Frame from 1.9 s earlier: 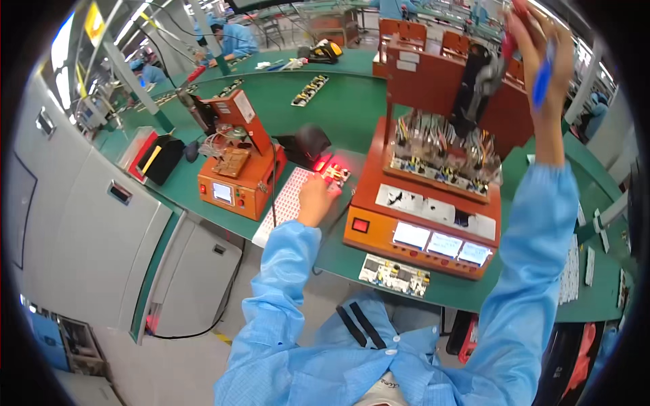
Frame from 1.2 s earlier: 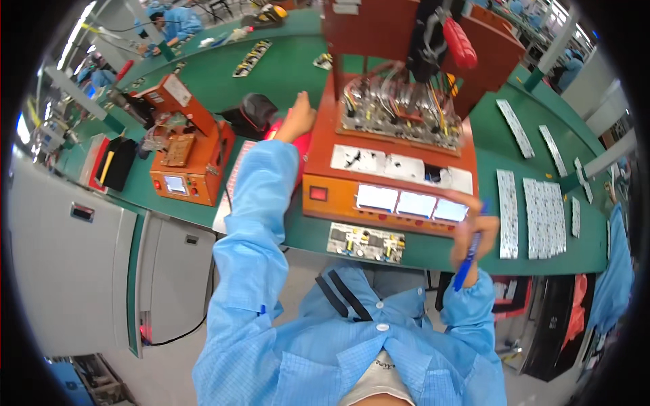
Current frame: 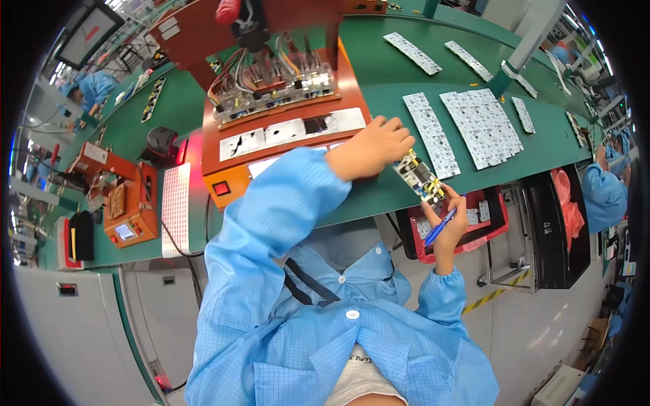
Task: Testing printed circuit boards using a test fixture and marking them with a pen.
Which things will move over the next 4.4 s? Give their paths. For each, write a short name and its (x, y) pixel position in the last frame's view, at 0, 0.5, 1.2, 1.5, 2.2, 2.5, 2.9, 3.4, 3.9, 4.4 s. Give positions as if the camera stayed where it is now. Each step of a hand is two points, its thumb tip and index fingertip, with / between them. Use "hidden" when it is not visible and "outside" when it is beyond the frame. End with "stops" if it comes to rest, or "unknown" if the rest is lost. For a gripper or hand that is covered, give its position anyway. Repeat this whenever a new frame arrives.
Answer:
blue pen: (440, 227) (409, 200) (420, 71) (458, 67) (402, 206) (385, 183) (407, 189) (394, 186) (276, 16) outside
short circuit board panel: (418, 178) (392, 158) (380, 154) stops
long circuit board panel: (411, 53) (411, 53) (408, 51) (414, 59) (327, 227) (326, 216) (319, 213) (313, 207) stops
left hand: (388, 153)/(401, 147) (382, 123)/(397, 124) (287, 270)/(288, 253) (291, 251)/(296, 237) (319, 236)/(332, 221) (305, 238)/(309, 205) (304, 238)/(298, 206) (306, 231)/(293, 204) (231, 176)/(229, 164) (237, 178)/(235, 165)
right hand: (423, 202)/(448, 209) (407, 174)/(412, 188) (422, 67)/(426, 61) (431, 63)/(425, 70) (381, 230)/(392, 225) (353, 192)/(369, 194) (395, 168)/(402, 159) (387, 170)/(388, 146) outside outside

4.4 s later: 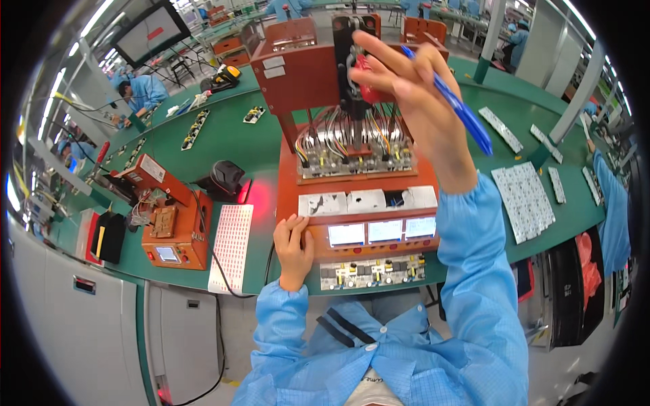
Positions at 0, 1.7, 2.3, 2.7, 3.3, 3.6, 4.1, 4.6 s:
blue pen: (454, 104) (482, 190) (425, 106) (415, 104) (402, 116) (402, 114) (456, 129) (491, 143)
large test fixture's red clamp lever: (366, 79) (366, 80) (366, 80) (370, 85) (371, 92) (372, 89) hidden hidden
left hand: (304, 232)/(305, 220) (303, 233)/(304, 220) (303, 231)/(304, 217) (309, 232)/(303, 217) (325, 238)/(305, 217) (326, 238)/(305, 216) (323, 238)/(302, 217) (304, 207)/(295, 201)
right hand: (400, 86)/(425, 78) (415, 197)/(467, 170) (388, 50)/(399, 58) (361, 49)/(363, 60) (348, 102)/(386, 71) (350, 101)/(383, 72) outside (487, 103)/(487, 117)

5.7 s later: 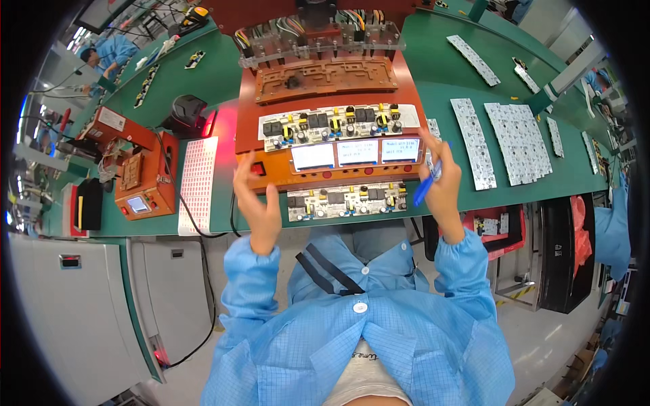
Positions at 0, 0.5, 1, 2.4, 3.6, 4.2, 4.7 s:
blue pen: (427, 184) (421, 247) (394, 94) outside (302, 207) (338, 191) (345, 199)
long circuit board panel: (337, 124) (335, 125) (335, 125) (328, 167) (328, 199) (326, 206) (327, 206)
long circuit board panel: (346, 201) (345, 201) (325, 72) (321, 83) stops
left hand: (275, 187)/(264, 178) (286, 237)/(275, 231) (263, 102)/(255, 94) (296, 202)/(263, 185) (296, 227)/(279, 201) (295, 228)/(275, 206) (293, 227)/(275, 207)
right hand: (423, 172)/(426, 157) (415, 225)/(417, 203) (398, 93)/(403, 84) unknown

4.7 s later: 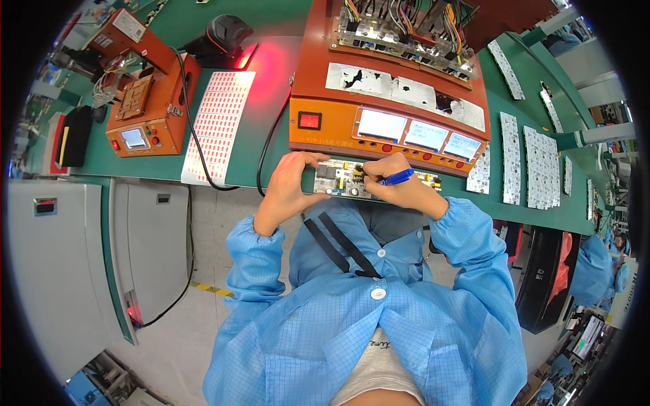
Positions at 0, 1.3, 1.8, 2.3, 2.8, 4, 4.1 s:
blue pen: (395, 178) (497, 218) (483, 231) (475, 222) stops
long circuit board panel: (376, 181) (358, 184) (245, 114) (253, 107) (248, 107) (269, 48) (268, 47)
left hand: (325, 194)/(313, 168) (296, 214)/(269, 223) (245, 156)/(220, 167) (251, 154)/(227, 156) (249, 151)/(224, 156) (267, 82)/(247, 86) (269, 82)/(248, 86)
right hand: (368, 183)/(378, 183) (491, 192)/(487, 202) (482, 203)/(478, 215) (477, 198)/(473, 210) (475, 198)/(470, 207) stops

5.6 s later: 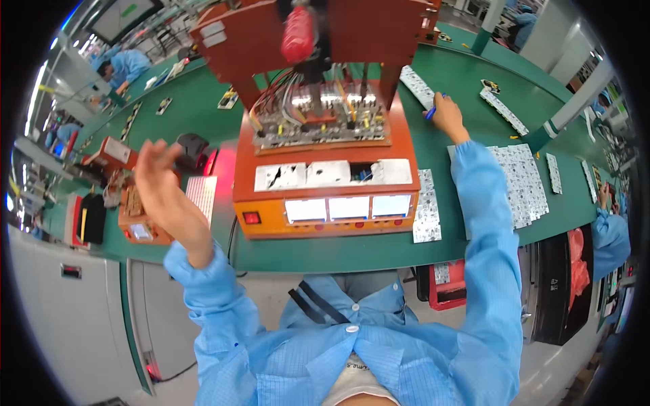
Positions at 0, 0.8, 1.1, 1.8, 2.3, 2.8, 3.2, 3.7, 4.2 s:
blue pen: (433, 111) (480, 272) (423, 284) (297, 71) (374, 124) (403, 148) (423, 204) (391, 295) (406, 143)
long circuit board panel: (320, 136) (320, 136) (320, 136) (320, 136) (320, 136) (329, 122) (335, 166) (337, 175) (337, 175)
long circuit board panel: (418, 89) (420, 213) (334, 277) (332, 256) (332, 256) (332, 256) (332, 256) (330, 257) (329, 128)
left hand: (176, 162)/(159, 135) (361, 277)/(381, 274) (332, 276)/(346, 262) (313, 240)/(291, 200) (286, 210)/(279, 199) (281, 152)/(271, 143) (269, 197)/(261, 191) (282, 276)/(274, 273) (264, 158)/(260, 146)
right hand: (433, 112)/(443, 103) (454, 277)/(441, 249) (389, 298)/(407, 285) outside outside (397, 137)/(408, 138) (408, 188)/(421, 185) (388, 275)/(399, 282) (394, 142)/(406, 136)

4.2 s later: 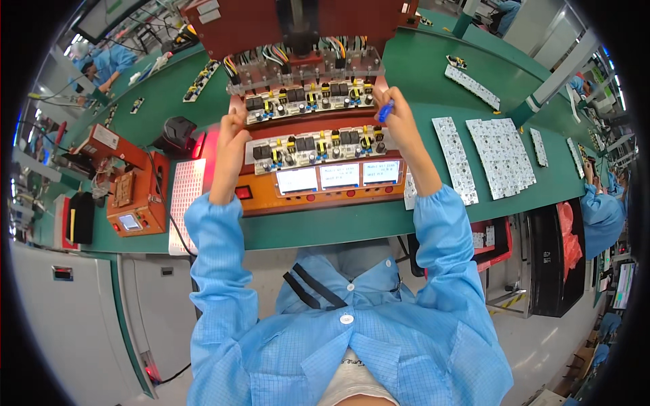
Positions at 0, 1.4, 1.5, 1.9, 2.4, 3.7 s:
blue pen: (386, 112) (380, 77) (404, 77) (456, 71) (443, 54) (349, 232)
long circuit board panel: (320, 148) (316, 227) (315, 229) (304, 245) (301, 246) (320, 222)
small single circuit board: (456, 62) (456, 62) (456, 62) (456, 62) (445, 42) (149, 204)
left hand: (246, 136)/(241, 125) (286, 247)/(268, 234) (281, 249)/(266, 236) (274, 264)/(251, 240) (270, 261)/(246, 237) (153, 216)/(142, 214)
right hand: (374, 112)/(386, 106) (339, 62)/(371, 63) (367, 51)/(394, 58) (452, 70)/(461, 70) (435, 58)/(446, 49) (318, 257)/(344, 207)

